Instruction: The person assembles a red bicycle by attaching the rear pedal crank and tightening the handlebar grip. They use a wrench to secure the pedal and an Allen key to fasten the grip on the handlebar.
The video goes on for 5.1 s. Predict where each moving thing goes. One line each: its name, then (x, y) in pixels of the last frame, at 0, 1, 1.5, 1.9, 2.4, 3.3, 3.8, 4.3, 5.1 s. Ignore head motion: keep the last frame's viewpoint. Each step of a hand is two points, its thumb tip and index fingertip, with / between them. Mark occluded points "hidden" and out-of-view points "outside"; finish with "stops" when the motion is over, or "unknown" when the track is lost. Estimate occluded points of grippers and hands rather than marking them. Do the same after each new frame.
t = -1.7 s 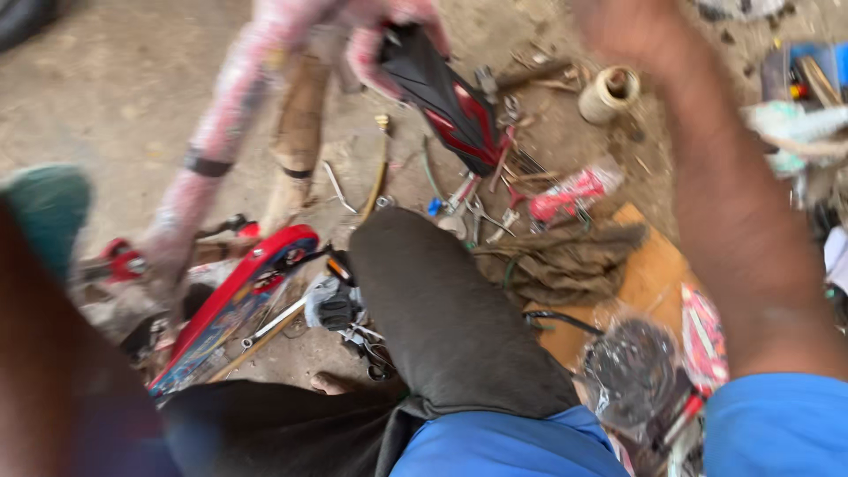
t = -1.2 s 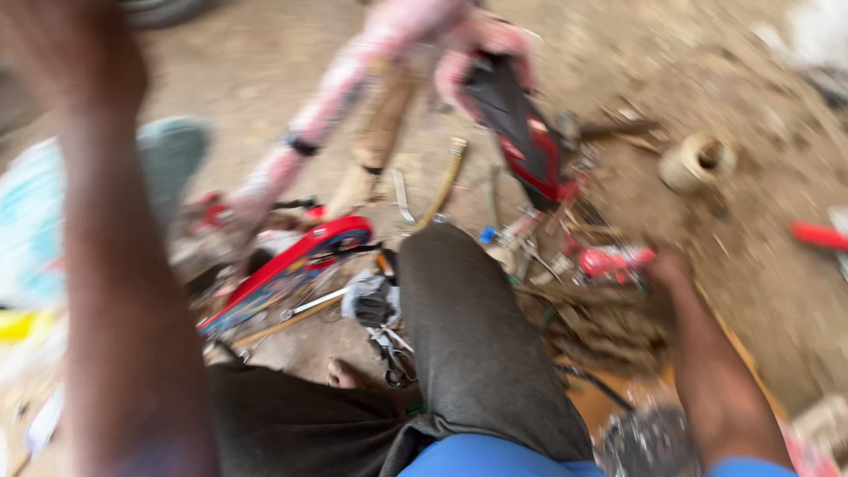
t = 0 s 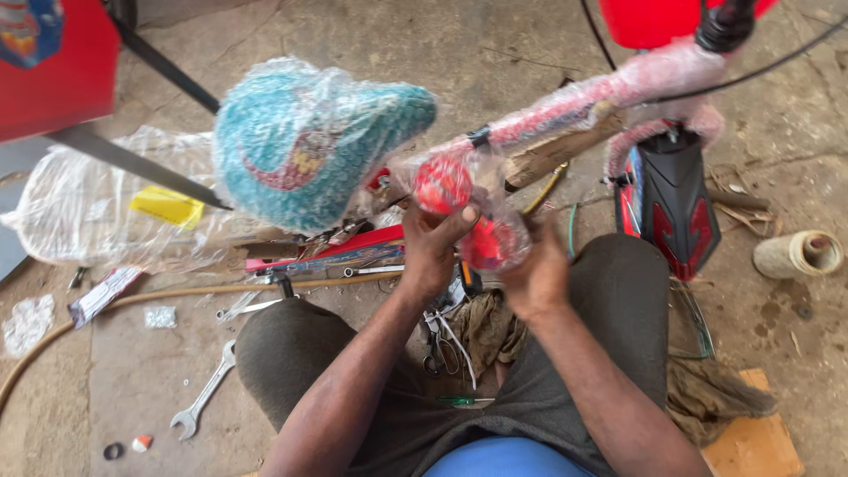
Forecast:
red children's bicycle: (478, 138) (478, 138) (478, 138) (478, 138) (478, 138) (478, 138) (478, 138) (494, 174) (462, 153)
red plastic bicycle horn: (466, 215) (453, 262) (498, 245) (475, 252) (483, 238) (475, 243) (467, 234) (489, 253) (489, 253)
clear plastic bag: (466, 205) (419, 242) (359, 262) (442, 315) stops
red Y-shaped Allen key: hidden hidden hidden hidden hidden hidden (740, 343) (712, 336) (688, 329)
left hand: (471, 210)/(471, 193) (381, 186)/(369, 192) (486, 293)/(460, 220) (469, 282)/(460, 251) (458, 271)/(448, 238) (469, 261)/(465, 228) (477, 239)/(472, 213) outside outside
right hand: (545, 213)/(506, 204) (471, 259)/(464, 249) (494, 241)/(481, 239) (449, 262)/(445, 253) (505, 253)/(504, 249) (515, 228)/(528, 219) (515, 384)/(517, 386) (631, 309)/(634, 294) (694, 321)/(704, 317)

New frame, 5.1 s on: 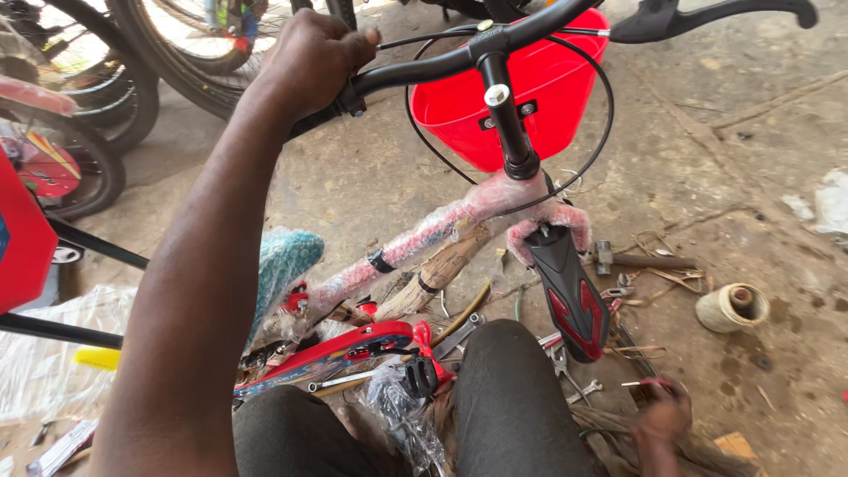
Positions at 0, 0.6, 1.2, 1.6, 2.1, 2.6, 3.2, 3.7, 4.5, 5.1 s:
red Y-shaped Allen key: (652, 384) (627, 338) (462, 244) (409, 200) (383, 198) (392, 237) (402, 209) (381, 202) (402, 205) (395, 203)
left hand: (377, 30)/(355, 61) (407, 91)/(346, 134) (403, 92)/(356, 142) (396, 84)/(381, 124) (387, 80)/(373, 120) (394, 77)/(362, 129) (410, 100)/(391, 127) (417, 109)/(381, 136) (418, 126)/(379, 142) (415, 132)/(393, 120)
right hand: (658, 374)/(666, 368) (656, 352)/(640, 320) (468, 251)/(465, 233) (414, 207)/(413, 187) (391, 208)/(379, 187) (394, 243)/(408, 185) (397, 205)/(400, 196) (407, 205)/(386, 192) (390, 206)/(392, 184) (412, 203)/(399, 188)

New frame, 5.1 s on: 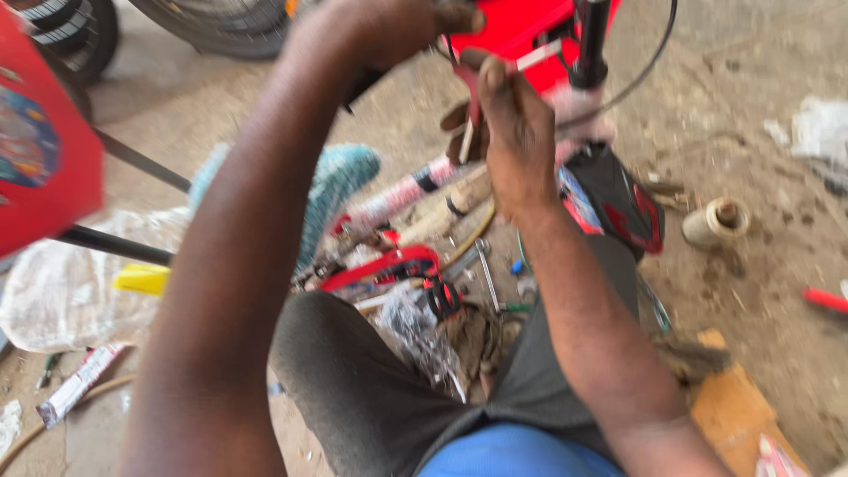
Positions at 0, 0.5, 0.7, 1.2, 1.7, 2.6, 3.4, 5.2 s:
red Y-shaped Allen key: (477, 82) (473, 87) (461, 80) (478, 85) (460, 85) (485, 98) (481, 134) hidden
left hand: (472, 21)/(441, 12) (476, 20)/(446, 22) (476, 23)/(435, 26) (479, 14)/(428, 29) (476, 17)/(422, 32) outside (422, 84)/(427, 78) unknown
right hand: (500, 78)/(462, 78) (478, 130)/(464, 87) (464, 123)/(460, 93) (470, 71)/(456, 37) (467, 113)/(459, 110) (482, 92)/(519, 29) (464, 131)/(474, 107) unknown

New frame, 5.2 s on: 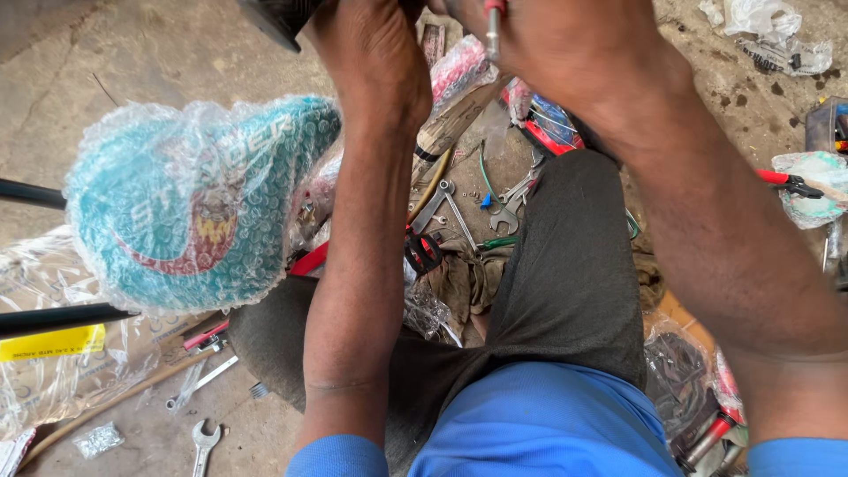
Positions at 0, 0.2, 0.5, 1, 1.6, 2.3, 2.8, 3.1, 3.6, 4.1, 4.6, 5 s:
red children's bicycle: hidden (441, 91) (416, 117) (406, 120) (391, 119) (402, 112) (402, 113) (402, 113) (402, 113) (403, 116) (399, 124) (401, 125)
red Y-shaped Allen key: hidden outside outside outside outside outside outside (469, 11) outside outside outside outside

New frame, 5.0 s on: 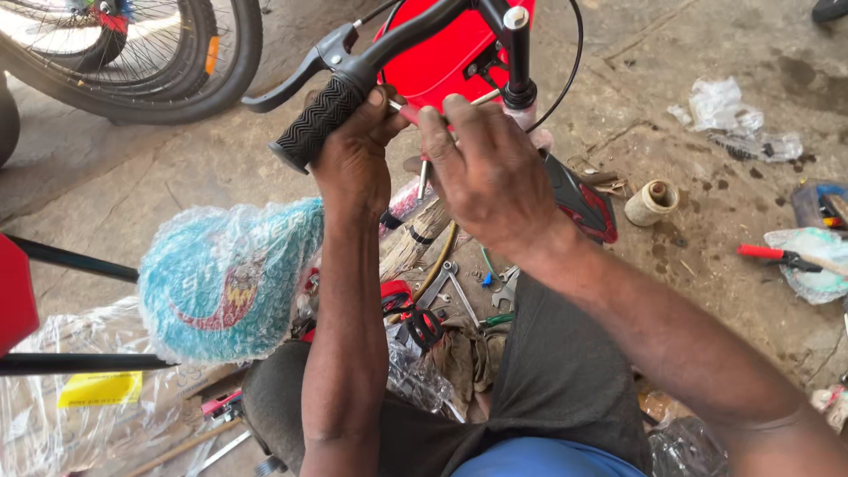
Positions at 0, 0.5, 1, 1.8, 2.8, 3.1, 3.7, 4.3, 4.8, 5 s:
red children's bicycle: (391, 219) (395, 213) (392, 211) (388, 214) (410, 185) (409, 189) (414, 183) (409, 180) (410, 192) (411, 191)
red Y-shaped Allen key: (425, 122) (435, 116) (438, 111) (413, 108) (451, 108) (428, 109) (453, 118) (427, 146) (435, 126) (434, 126)
left hand: (381, 94)/(375, 81) (387, 90)/(379, 73) (390, 122)/(394, 88) (385, 113)/(372, 89) (393, 83)/(391, 72) (394, 84)/(390, 69) (398, 84)/(396, 71) (389, 88)/(387, 72) (383, 105)/(383, 78) (385, 103)/(383, 78)
right hand: (435, 154)/(440, 111) (457, 99)/(445, 144) (434, 119)/(441, 101) (427, 126)/(406, 104) (465, 104)/(471, 82) (433, 128)/(442, 92) (458, 119)/(471, 90) (462, 153)/(452, 134) (449, 121)/(434, 118) (454, 117)/(435, 116)

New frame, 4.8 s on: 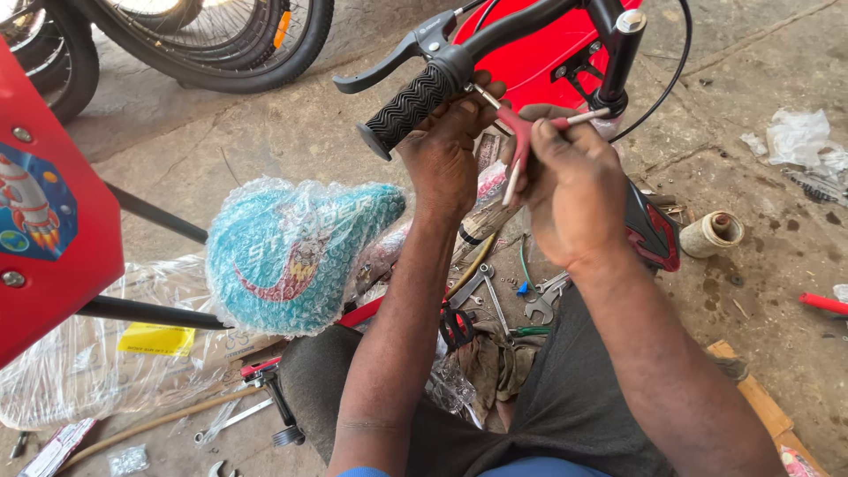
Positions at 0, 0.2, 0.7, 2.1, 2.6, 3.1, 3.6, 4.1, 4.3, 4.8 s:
red children's bicycle: (480, 193) (480, 192) (484, 195) (479, 190) (475, 186) (476, 187) (461, 213) stops
red Y-shaped Allen key: (525, 130) (524, 129) (527, 136) (518, 128) (521, 116) (526, 122) (530, 131) (537, 153) (560, 122) (479, 124)
left hand: (468, 101)/(472, 73) (469, 100)/(470, 73) (476, 104)/(475, 76) (476, 103)/(469, 74) (467, 97)/(459, 68) (466, 96)/(461, 70) (454, 94)/(458, 82) (452, 98)/(457, 77) (457, 112)/(463, 85) (458, 115)/(464, 110)
right hand: (542, 126)/(524, 121) (548, 123)/(526, 119) (550, 128)/(527, 125) (532, 144)/(533, 111) (527, 123)/(545, 96) (546, 121)/(560, 107) (532, 134)/(550, 107) (529, 137)/(521, 115) (523, 123)/(516, 108) (476, 107)/(498, 94)

